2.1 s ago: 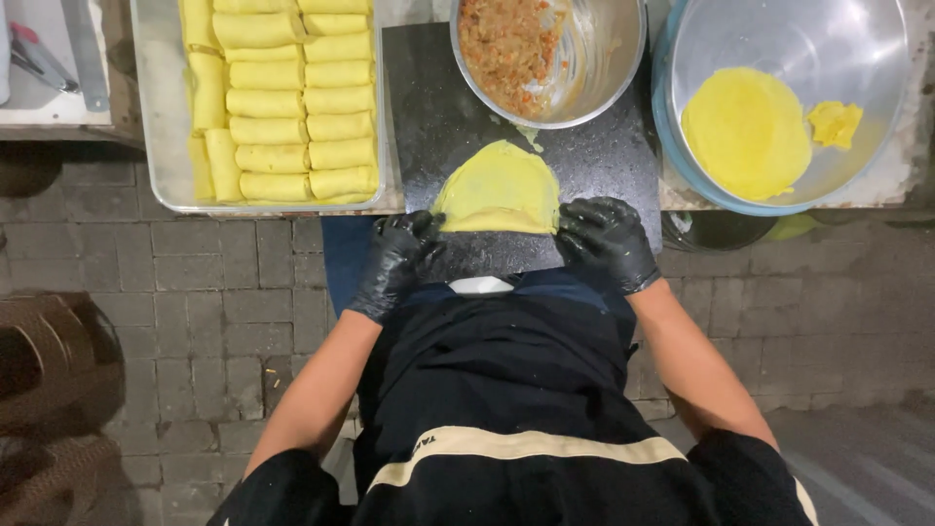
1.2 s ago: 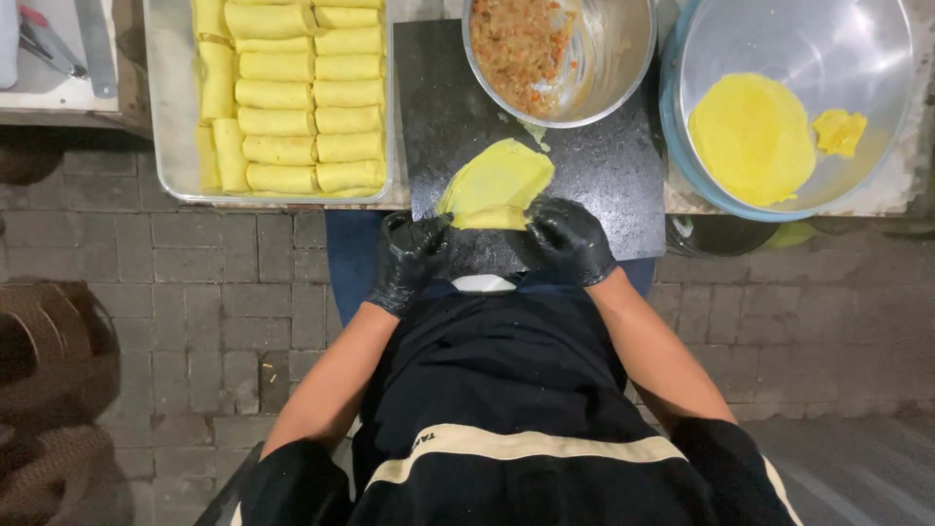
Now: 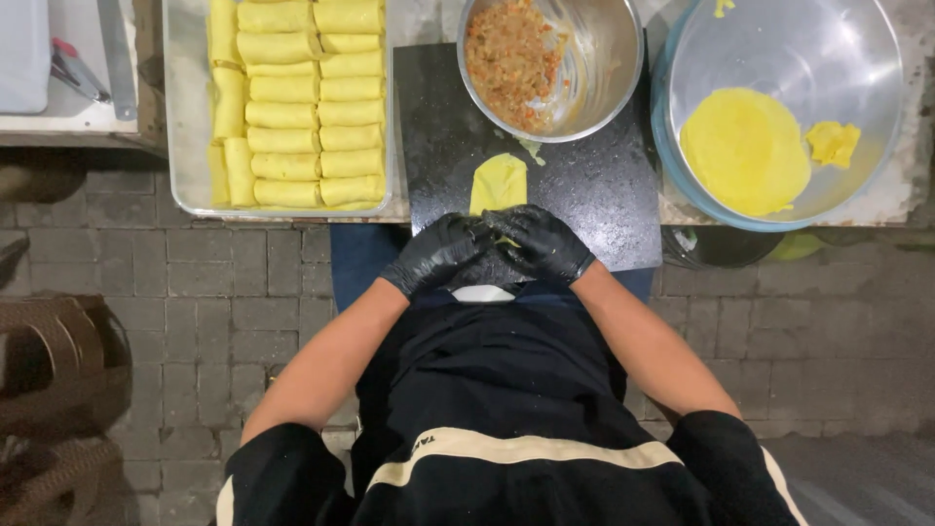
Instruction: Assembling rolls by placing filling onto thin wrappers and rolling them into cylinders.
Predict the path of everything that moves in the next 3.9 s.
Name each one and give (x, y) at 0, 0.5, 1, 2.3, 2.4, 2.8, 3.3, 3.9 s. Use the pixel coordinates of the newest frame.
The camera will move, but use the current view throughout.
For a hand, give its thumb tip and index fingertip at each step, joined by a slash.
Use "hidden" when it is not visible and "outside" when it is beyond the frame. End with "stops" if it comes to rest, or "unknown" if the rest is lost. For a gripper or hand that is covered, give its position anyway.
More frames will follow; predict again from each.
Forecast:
yellow wrapper rolled around filling: (498, 197) (501, 194) (500, 194) (496, 181) stops
left hand: (488, 249)/(493, 239) (489, 215)/(493, 184) (495, 227)/(471, 202) (507, 181)/(486, 165) (504, 183)/(486, 169) (495, 180)/(487, 172) (511, 190)/(485, 164) (500, 192)/(490, 172)
right hand: (492, 244)/(484, 223) (492, 216)/(493, 179) (508, 214)/(543, 172) (505, 184)/(513, 173) (505, 184)/(514, 167) (512, 195)/(522, 163) (501, 188)/(503, 177) (491, 198)/(498, 174)

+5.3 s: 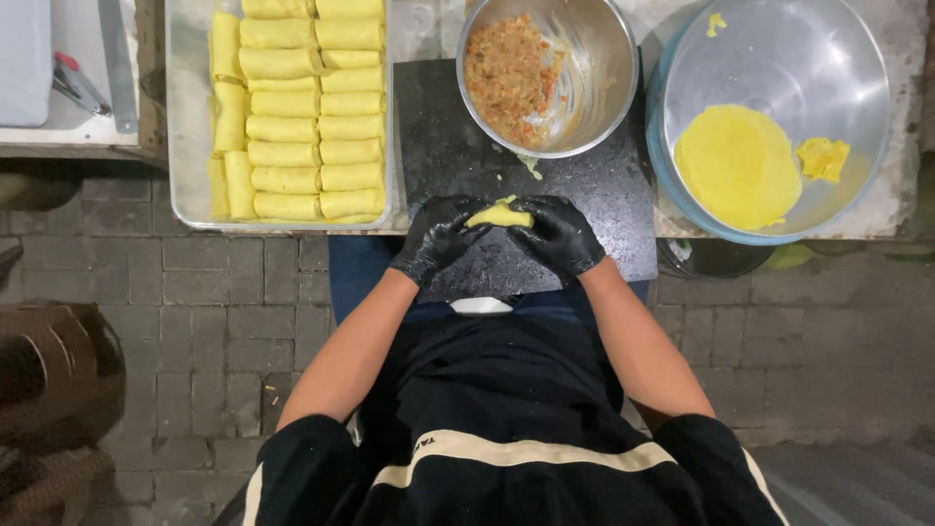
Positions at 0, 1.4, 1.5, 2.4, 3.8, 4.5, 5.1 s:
yellow wrapper rolled around filling: (500, 216) (495, 204) (501, 204) (521, 224) (370, 55) (365, 56) (360, 57)
left hand: (503, 213)/(490, 191) (496, 222)/(472, 192) (506, 212)/(487, 190) (525, 226)/(527, 209) (380, 80)/(384, 39) (361, 66)/(368, 21) (459, 173)/(462, 128)
right hand: (503, 228)/(513, 208) (523, 231)/(526, 180) (524, 219)/(528, 173) (543, 201)/(542, 184) (557, 178)/(556, 174) (551, 169)/(555, 162) (675, 211)/(672, 193)

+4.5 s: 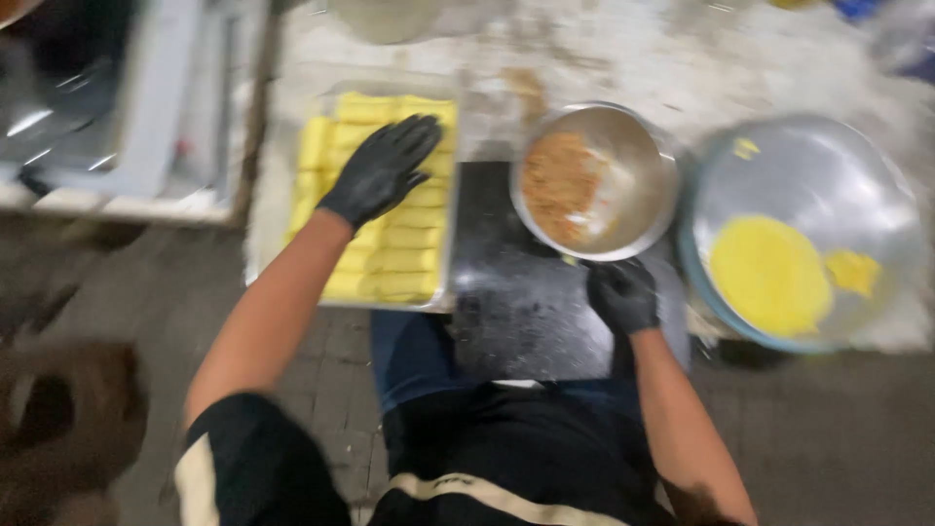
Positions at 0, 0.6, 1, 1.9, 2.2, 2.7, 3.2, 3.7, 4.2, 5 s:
thin round yellow wrapper: (770, 275) (770, 275) (770, 275) (776, 276) (770, 272) (776, 274) (770, 273) (815, 266) (646, 317) (559, 312)
left hand: (428, 171)/(439, 137) (511, 276)/(519, 241) (626, 374)/(638, 364) (679, 354)/(701, 351) (688, 326)/(711, 307) (750, 245)/(788, 231) (768, 244)/(767, 234) (825, 237)/(823, 219) (638, 282)/(635, 266) (549, 347)/(544, 319)
right hand: (589, 269)/(593, 263) (707, 321)/(705, 304) (802, 262)/(803, 255) (811, 266)/(816, 263) (796, 267)/(798, 267) (806, 269)/(813, 258) (769, 291)/(807, 262) (803, 271)/(832, 257) (663, 315)/(679, 289) (695, 455)/(702, 440)

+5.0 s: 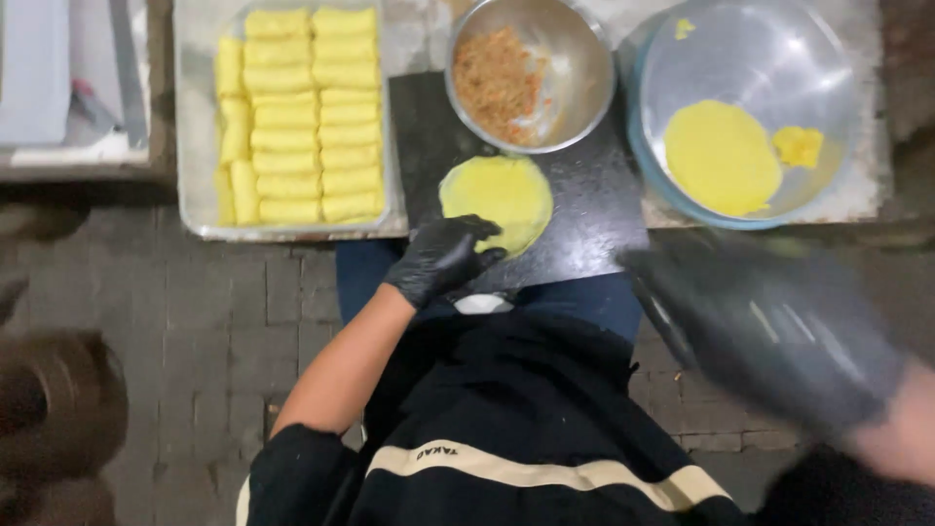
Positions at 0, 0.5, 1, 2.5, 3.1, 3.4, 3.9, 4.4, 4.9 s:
portion of orange-brown filling: hidden hidden hidden (513, 142) (507, 144) (517, 145) (521, 147) (534, 117) (488, 235)
left hand: (495, 248)/(487, 221) (499, 287)/(489, 260) (488, 250)/(484, 221) (487, 155)/(483, 140) (487, 159)/(482, 141) (485, 157)/(482, 141) (484, 154)/(481, 142) (474, 157)/(468, 139) (474, 247)/(481, 237)

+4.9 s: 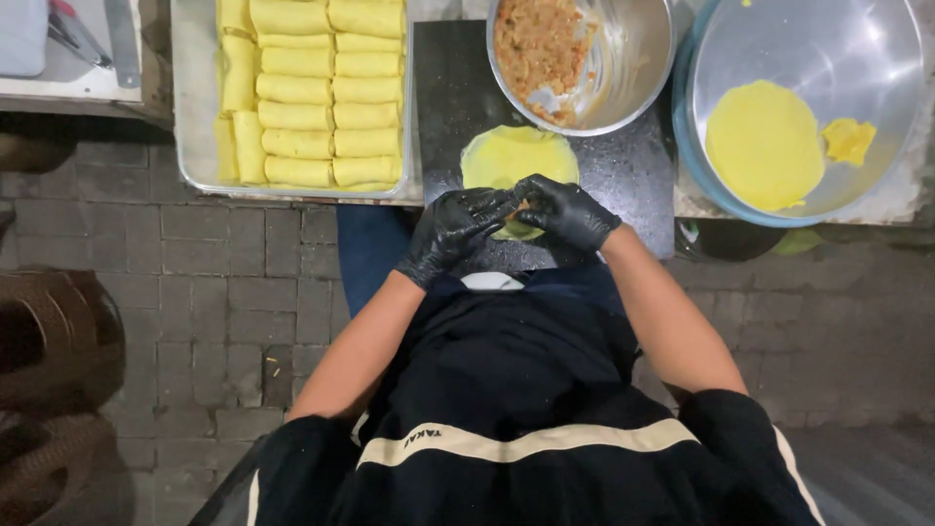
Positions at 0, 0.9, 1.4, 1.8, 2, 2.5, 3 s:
left hand: (501, 221)/(510, 212) (520, 220)/(523, 208) (524, 232)/(526, 193) (520, 229)/(518, 198) (520, 225)/(518, 198) (510, 222)/(510, 195) (521, 224)/(521, 191)
right hand: (516, 220)/(513, 196) (516, 223)/(517, 204) (532, 227)/(530, 200) (528, 226)/(530, 195) (525, 225)/(522, 203) (543, 224)/(539, 194) (530, 224)/(534, 193)

